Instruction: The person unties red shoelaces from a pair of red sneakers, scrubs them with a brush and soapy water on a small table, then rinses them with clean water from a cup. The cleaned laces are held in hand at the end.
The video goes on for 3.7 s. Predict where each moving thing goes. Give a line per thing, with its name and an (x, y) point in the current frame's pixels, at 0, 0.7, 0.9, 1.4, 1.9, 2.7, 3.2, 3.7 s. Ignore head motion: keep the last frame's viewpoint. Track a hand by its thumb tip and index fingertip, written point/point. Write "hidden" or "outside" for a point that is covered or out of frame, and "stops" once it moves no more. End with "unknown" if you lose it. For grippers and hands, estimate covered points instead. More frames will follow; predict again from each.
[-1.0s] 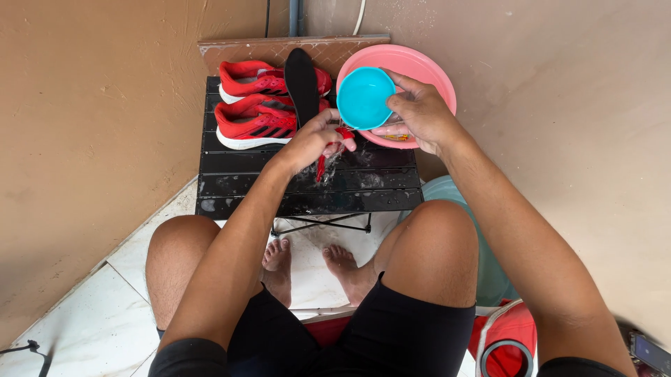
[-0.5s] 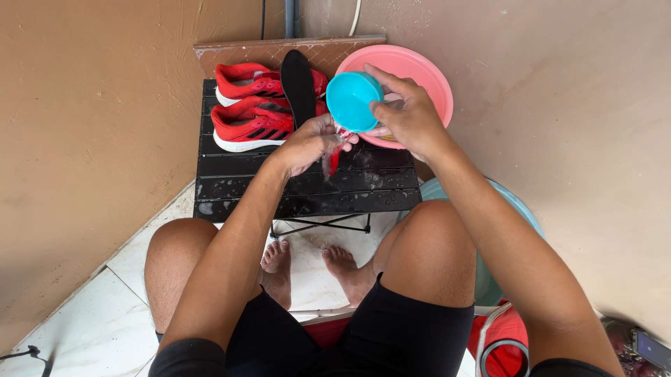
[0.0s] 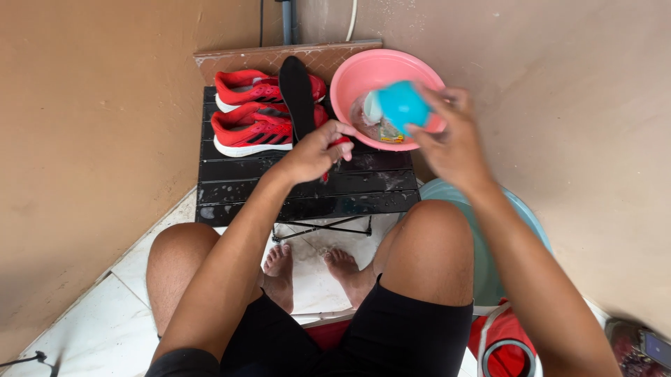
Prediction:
small blue plastic cup: (403, 106) (438, 252) (443, 270) (455, 235) (440, 155) (456, 153) hidden hidden
bunch of red shoelaces: (334, 152) (359, 171) (394, 171) (421, 189) (381, 184) (330, 162) (336, 161) (335, 142)
left hand: (349, 146)/(356, 133) (372, 163)/(382, 156) (406, 172)/(414, 170) (423, 195)/(424, 188) (410, 173)/(418, 171) (345, 154)/(348, 142) (348, 151)/(353, 141) (325, 116)/(325, 102)
right hand: (409, 126)/(417, 79) (442, 257)/(457, 243) (429, 278)/(438, 277) (461, 247)/(460, 236) (455, 165)/(448, 145) (460, 163)/(470, 138) (474, 204)/(461, 194) (321, 122)/(304, 124)

